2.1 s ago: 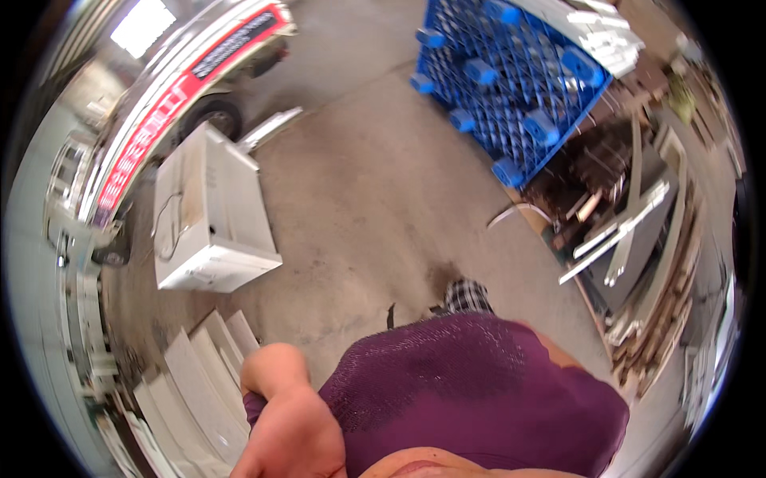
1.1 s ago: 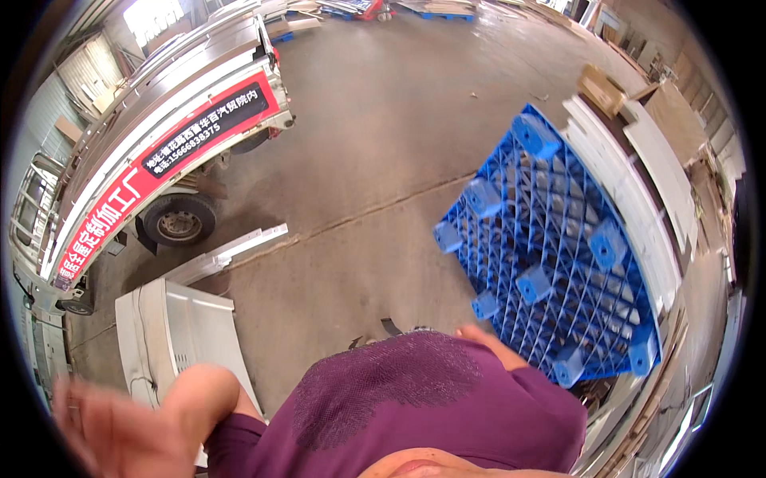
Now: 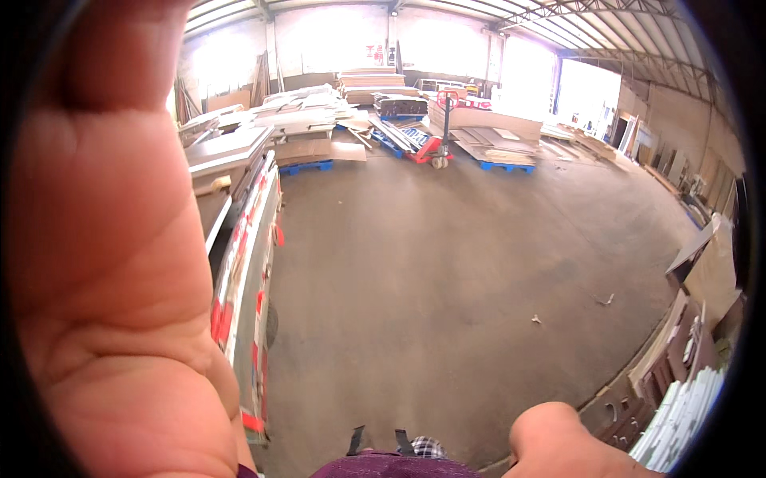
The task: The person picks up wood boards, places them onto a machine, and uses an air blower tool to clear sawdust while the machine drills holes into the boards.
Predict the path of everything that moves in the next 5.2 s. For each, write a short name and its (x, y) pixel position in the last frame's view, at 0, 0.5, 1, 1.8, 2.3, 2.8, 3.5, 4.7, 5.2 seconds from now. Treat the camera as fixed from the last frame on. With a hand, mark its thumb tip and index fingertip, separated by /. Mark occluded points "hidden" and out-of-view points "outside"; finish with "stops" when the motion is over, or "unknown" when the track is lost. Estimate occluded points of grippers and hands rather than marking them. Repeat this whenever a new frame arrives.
metal cart with beige board top: hidden hidden (198, 161) (198, 161) (198, 161) (198, 161) (182, 160) (136, 182) (122, 191)
left hand: (141, 152)/(136, 140) (319, 97)/(319, 86) unknown
right hand: (604, 439)/(507, 460) (508, 141)/(494, 144) (418, 218)/(419, 219) (335, 151)/(337, 153) (331, 179)/(334, 181) (252, 154)/(253, 156) (197, 146)/(197, 146) (156, 157)/(156, 157) (139, 165)/(140, 165)

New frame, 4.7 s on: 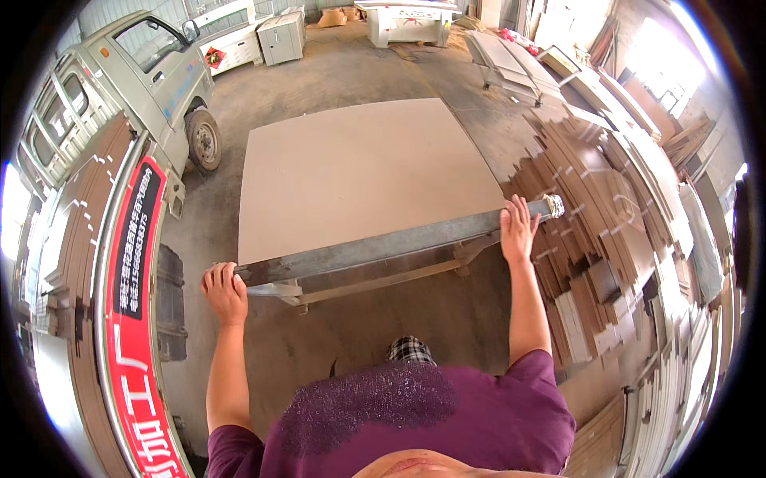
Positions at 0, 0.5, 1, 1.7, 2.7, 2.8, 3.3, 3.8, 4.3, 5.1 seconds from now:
metal cart with beige board top: (359, 182) (345, 99) (340, 63) (350, 28) (365, 29) (364, 31) (428, 4) stops
long beige wood board: (503, 57) (503, 57) (503, 57) (503, 57) (503, 57) (503, 57) (503, 57) (503, 57) (492, 58) (485, 33)
left hand: (234, 276)/(231, 267) (236, 151)/(232, 149) (252, 85)/(248, 84) (342, 33)/(340, 33) (327, 23)/(324, 25) (325, 24)/(322, 25) (363, 36)/(360, 37) (436, 28)/(436, 30) (457, 36)/(455, 37) (477, 33)/(475, 34)
right hand: (503, 214)/(508, 204) (439, 111)/(444, 116) (386, 61)/(391, 68) (349, 28)/(355, 30) (414, 72)/(417, 75) (418, 77)/(421, 81) (431, 61)/(433, 64) (461, 57)/(462, 61) (496, 79)/(493, 82) (483, 49)/(479, 51)

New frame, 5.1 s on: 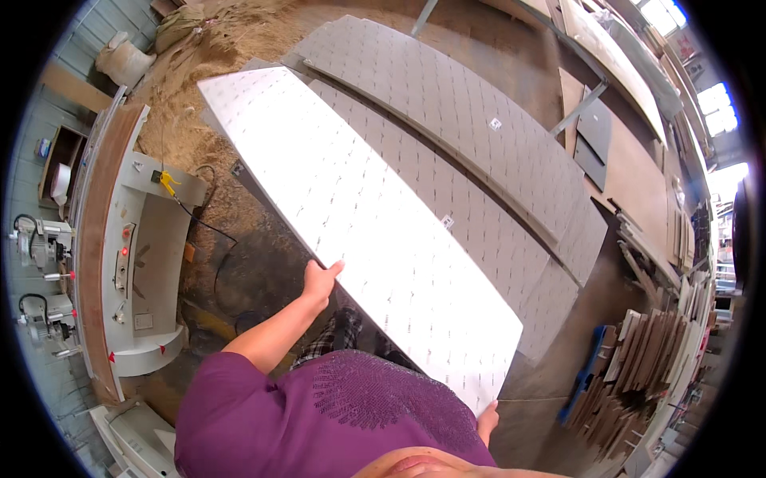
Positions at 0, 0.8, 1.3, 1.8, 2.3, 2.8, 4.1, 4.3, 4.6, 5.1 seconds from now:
long beige wood board: (365, 233) (406, 171) (391, 166) (395, 178) (334, 205) (194, 302) (90, 181) (106, 197) (114, 215) (112, 209)
left hand: (341, 262)/(334, 262) (471, 160)/(438, 155) (414, 199)/(416, 213) (387, 235)/(412, 231) (342, 274)/(367, 262) (163, 355)/(170, 333) (37, 288)/(51, 304) (52, 246)/(62, 266) (76, 236)/(81, 246) (87, 230)/(87, 228)
right hand: (494, 400)/(487, 409) (535, 281)/(545, 270) (504, 271)/(511, 262) (544, 356)/(549, 347) (558, 369)/(559, 364) (412, 357)/(422, 318) (124, 136)/(124, 149) (141, 155)/(150, 171) (147, 180)/(153, 193) (139, 178)/(142, 184)

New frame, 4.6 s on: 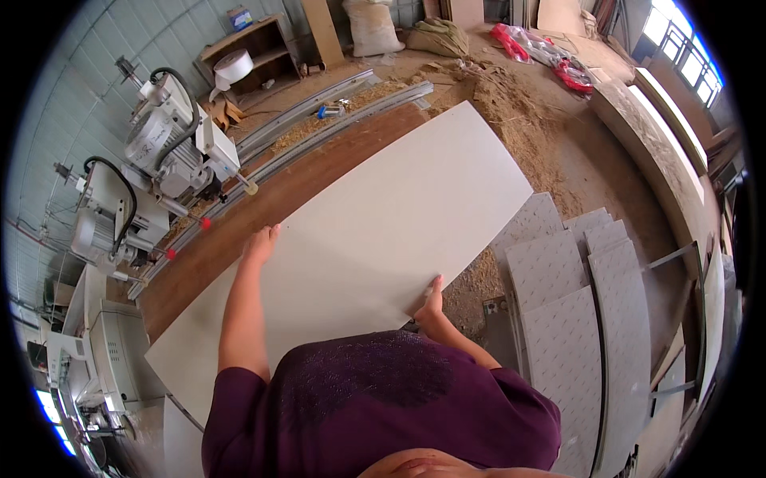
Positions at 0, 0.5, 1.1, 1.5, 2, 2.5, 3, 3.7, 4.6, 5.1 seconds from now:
long beige wood board: (353, 251) (348, 235) (361, 206) (352, 219) (302, 224) (280, 254) (300, 243) (348, 192) stops
yellow air blow gun: (419, 257) (419, 257) (419, 257) (406, 271) (300, 328) (256, 414) (213, 383) (252, 321) (242, 352) (230, 369)
left hand: (277, 224)/(269, 233) (288, 218)/(287, 211) (297, 325)/(293, 292) (300, 325)/(292, 296) (319, 339)/(314, 330) (263, 415)/(266, 414) (224, 384)/(221, 384) (261, 323)/(256, 321) (256, 352)/(257, 353) (244, 367)/(247, 373)
right hand: (442, 275)/(421, 278) (429, 257)/(413, 252) (419, 271)/(430, 263) (408, 259)/(408, 264) (320, 312)/(318, 310) (287, 301)/(285, 306) (327, 280)/(327, 283) (407, 208)/(409, 215) (343, 249)/(338, 260) (344, 245)/(341, 254)

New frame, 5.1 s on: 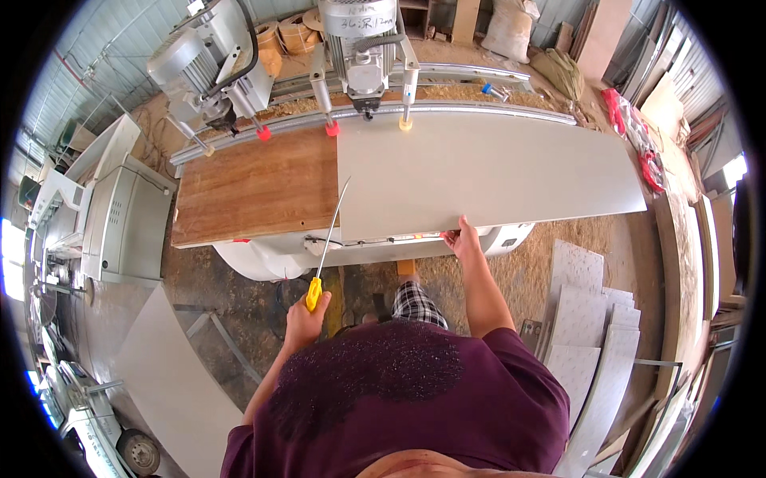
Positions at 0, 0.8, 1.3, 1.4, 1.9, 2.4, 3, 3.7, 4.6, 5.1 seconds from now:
long beige wood board: (485, 171) (482, 174) (483, 176) (481, 174) (481, 174) (465, 189) (385, 195) (373, 182) stops
yellow air blow gun: (314, 294) (321, 311) (256, 341) (306, 337) (320, 240) (273, 270) (275, 278) (257, 260) (286, 288) (289, 298)
left hand: (326, 296)/(318, 303) (332, 310)/(323, 320) (273, 333)/(280, 340) (311, 334)/(313, 341) (338, 236)/(330, 239) (288, 263)/(287, 266) (285, 266)/(285, 267) (268, 247)/(269, 250) (297, 295)/(295, 299) (303, 305)/(301, 310)
right hand: (462, 215)/(454, 222) (459, 223)/(453, 228) (477, 224)/(471, 229) (477, 222)/(471, 226) (548, 211)/(542, 212) (519, 230)/(512, 232) (423, 251)/(416, 250) (452, 222)/(445, 224) (456, 215)/(449, 219) (451, 221)/(443, 227)

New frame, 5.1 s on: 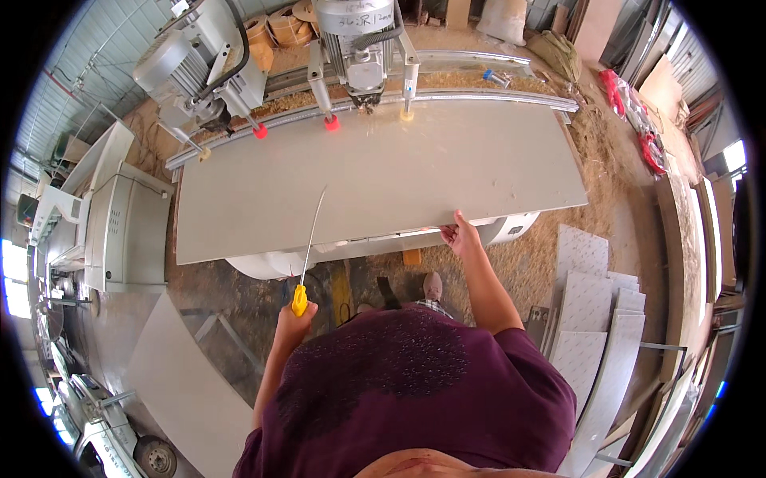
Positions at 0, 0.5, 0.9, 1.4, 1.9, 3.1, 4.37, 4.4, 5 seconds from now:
long beige wood board: (377, 173) (383, 173) (409, 175) (413, 171) (357, 192) (284, 192) (272, 193) stops
yellow air blow gun: (299, 300) (265, 334) (332, 300) (318, 251) (254, 271) (294, 290) (252, 343) (244, 340) (266, 345)
left hand: (314, 306)/(312, 311) (283, 339)/(282, 340) (343, 305)/(340, 308) (334, 241)/(334, 242) (267, 257)/(268, 258) (306, 294)/(304, 295) (268, 336)/(271, 345) (258, 334)/(261, 343) (281, 348)/(279, 352)
right hand: (458, 211)/(450, 218) (478, 220)/(470, 224) (517, 210)/(509, 213) (557, 202)/(551, 205) (507, 224)/(498, 225) (373, 225)/(372, 227) (453, 284)/(449, 287) (454, 284)/(451, 287) (421, 277)/(417, 281)

